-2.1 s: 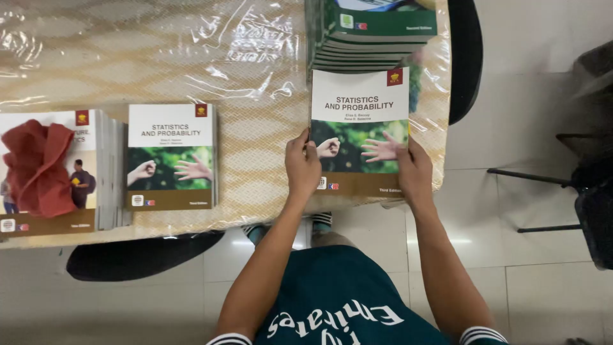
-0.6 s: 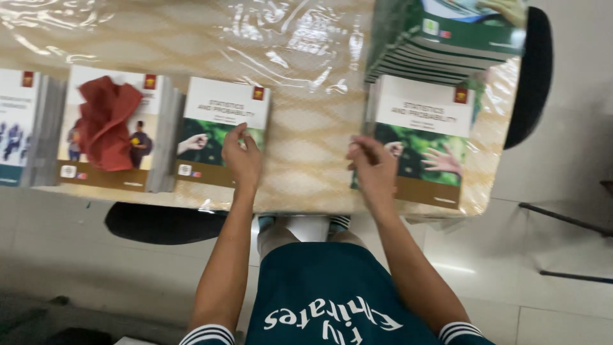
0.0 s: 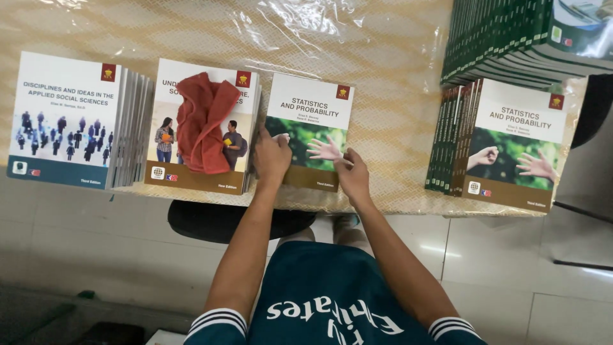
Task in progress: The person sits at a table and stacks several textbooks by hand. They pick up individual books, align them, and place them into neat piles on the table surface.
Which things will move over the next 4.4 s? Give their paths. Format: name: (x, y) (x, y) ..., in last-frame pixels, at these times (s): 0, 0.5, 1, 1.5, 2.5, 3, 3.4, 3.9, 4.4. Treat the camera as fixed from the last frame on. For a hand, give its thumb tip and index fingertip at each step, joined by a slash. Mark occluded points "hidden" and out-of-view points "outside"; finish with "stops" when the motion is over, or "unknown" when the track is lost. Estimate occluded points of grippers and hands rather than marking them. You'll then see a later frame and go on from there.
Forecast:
Statistics and Probability textbooks: (306, 131) (311, 133) (310, 132) (310, 132) (382, 136) (530, 144) (517, 144) (517, 144) (538, 144)
left hand: (282, 137)/(259, 121) (280, 136)/(271, 124) (282, 140)/(265, 125) (282, 147)/(267, 130) (335, 138)/(330, 122) (461, 140)/(455, 123) (457, 142)/(444, 122) (452, 142)/(440, 122) (315, 139)/(310, 127)
right hand: (336, 161)/(344, 151) (340, 159)/(339, 155) (336, 161)/(338, 156) (340, 162)/(340, 167) (420, 158)/(426, 142) (562, 164)/(554, 147) (540, 162)/(545, 141) (539, 163)/(542, 142) (396, 155)/(399, 140)

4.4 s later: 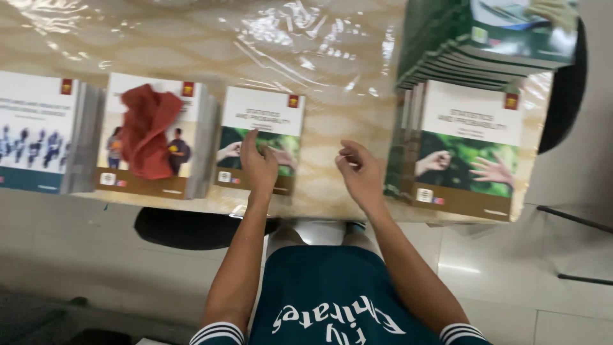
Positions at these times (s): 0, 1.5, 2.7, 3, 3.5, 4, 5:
Statistics and Probability textbooks: (260, 140) (303, 135) (449, 144) (449, 143) (475, 142) stops
left hand: (264, 143)/(259, 131) (267, 148)/(259, 129) (403, 154)/(390, 131) (404, 155)/(389, 129) (284, 154)/(281, 138) (237, 152)/(219, 131) (234, 146)/(236, 138)
right hand: (339, 159)/(342, 143) (339, 158)/(348, 140) (498, 161)/(493, 144) (493, 160)/(491, 141) (474, 175)/(490, 149) (285, 157)/(291, 153) (294, 151)/(306, 138)

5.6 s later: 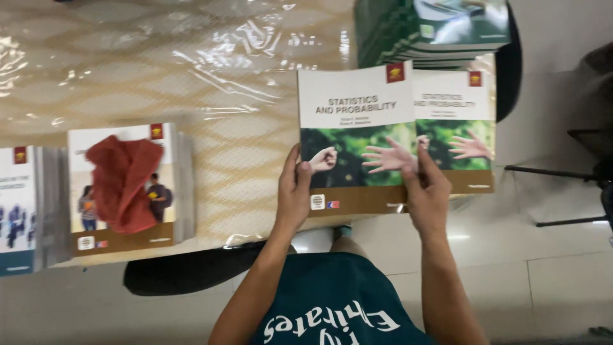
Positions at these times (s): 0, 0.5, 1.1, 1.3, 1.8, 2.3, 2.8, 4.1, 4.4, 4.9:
Statistics and Probability textbooks: (357, 140) (423, 127) (416, 129) (424, 129) (454, 118) stops
red cloth: (124, 183) (124, 183) (124, 183) (124, 183) (124, 183) (136, 168) (33, 185) outside stops
Understanding Culture, Society, and Politics textbooks: (121, 190) (121, 190) (121, 190) (121, 190) (121, 190) (121, 190) (121, 190) (131, 170) (141, 168) (123, 175)
left hand: (306, 161)/(302, 142) (390, 149)/(367, 128) (383, 149)/(369, 129) (378, 151)/(365, 133) (232, 177)/(224, 163) (132, 194)/(76, 166) (7, 220)/outside (77, 184)/(110, 175) (88, 185)/(118, 176) (84, 194)/(86, 178)
right hand: (404, 168)/(417, 149) (476, 143)/(482, 124) (475, 143)/(462, 127) (482, 143)/(501, 121) (292, 184)/(288, 170) (171, 190)/(185, 164) (148, 194)/(168, 163) (172, 176)/(168, 173) (178, 172)/(176, 173) (159, 191)/(172, 165)

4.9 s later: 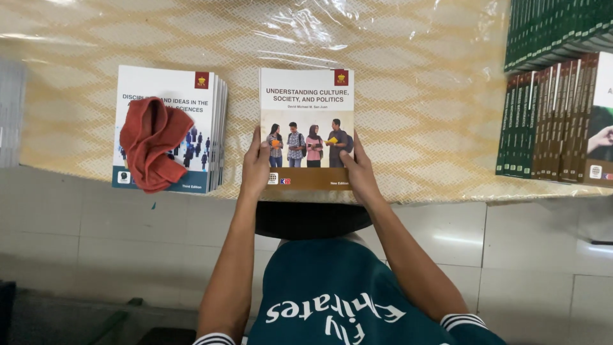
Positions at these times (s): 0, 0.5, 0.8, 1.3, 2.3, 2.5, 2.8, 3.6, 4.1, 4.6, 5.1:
Understanding Culture, Society, and Politics textbooks: (307, 130) (312, 135) (313, 138) (395, 139) (447, 137) (445, 135) (448, 133) (454, 131) stops
Understanding Culture, Society, and Politics textbooks: hidden hidden hidden (317, 135) (317, 135) (317, 135) (317, 135) (317, 135) (317, 135) (322, 127) (348, 132)
left hand: (266, 143)/(260, 128) (275, 151)/(260, 134) (277, 156)/(265, 137) (365, 155)/(354, 134) (423, 162)/(415, 136) (434, 186)/(423, 143) (430, 180)/(427, 145) (436, 179)/(432, 149) (288, 147)/(258, 139) (287, 148)/(276, 138) (311, 158)/(305, 144)
right hand: (343, 152)/(350, 129) (344, 160)/(351, 137) (346, 162)/(353, 139) (423, 169)/(433, 152) (477, 171)/(485, 155) (472, 174)/(481, 165) (476, 172)/(483, 163) (484, 168)/(498, 158) (355, 154)/(361, 134) (350, 154)/(353, 133) (388, 154)/(392, 135)

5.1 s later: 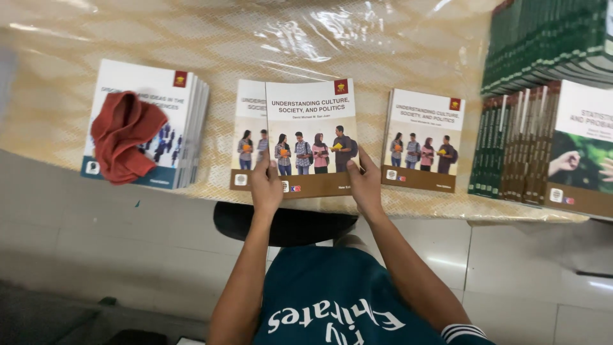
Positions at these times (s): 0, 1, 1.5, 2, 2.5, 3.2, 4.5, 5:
Understanding Culture, Society, and Politics textbooks: (312, 139) (427, 143) (426, 141) (431, 138) (431, 138) (431, 138) hidden hidden
Understanding Culture, Society, and Politics textbooks: (252, 136) (252, 136) (252, 136) (252, 136) (287, 136) (288, 132) (420, 141) (423, 142)
left hand: (274, 162)/(270, 149) (402, 150)/(389, 132) (392, 152)/(389, 133) (359, 155)/(352, 134) (247, 147)/(240, 138) (248, 147)/(240, 133) (392, 155)/(383, 134) (393, 153)/(378, 132)
right hand: (349, 162)/(356, 144) (455, 161)/(463, 146) (453, 161)/(462, 144) (425, 150)/(431, 138) (309, 151)/(323, 133) (308, 152)/(323, 129) (454, 163)/(458, 149) (456, 162)/(464, 149)

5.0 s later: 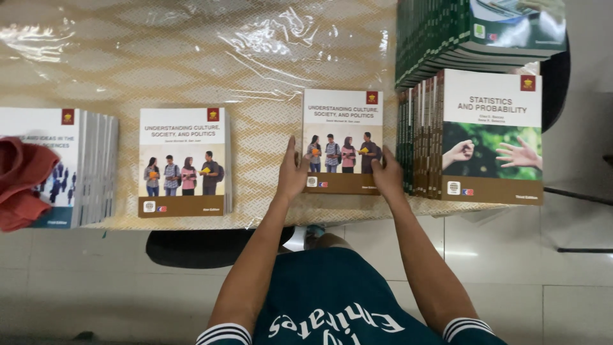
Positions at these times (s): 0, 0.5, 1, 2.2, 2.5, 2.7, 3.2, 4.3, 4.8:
Understanding Culture, Society, and Politics textbooks: (342, 142) (353, 131) (353, 131) (353, 131) (353, 131) (353, 131) (353, 131) hidden hidden
Understanding Culture, Society, and Politics textbooks: (182, 162) (182, 162) (174, 152) (172, 154) (176, 154) (172, 155) (195, 154) (355, 140) (351, 139)
left hand: (308, 157)/(292, 137) (160, 172)/(136, 158) (154, 171)/(148, 162) (159, 184)/(160, 168) (165, 183)/(154, 171) (160, 181)/(154, 169) (168, 176)/(169, 161) (314, 152)/(308, 138) (310, 153)/(305, 139)
right hand: (376, 158)/(385, 144) (249, 167)/(255, 152) (212, 172)/(225, 156) (208, 178)/(223, 155) (212, 178)/(226, 157) (210, 179)/(223, 156) (242, 174)/(254, 153) (393, 158)/(396, 146) (386, 154)/(390, 141)

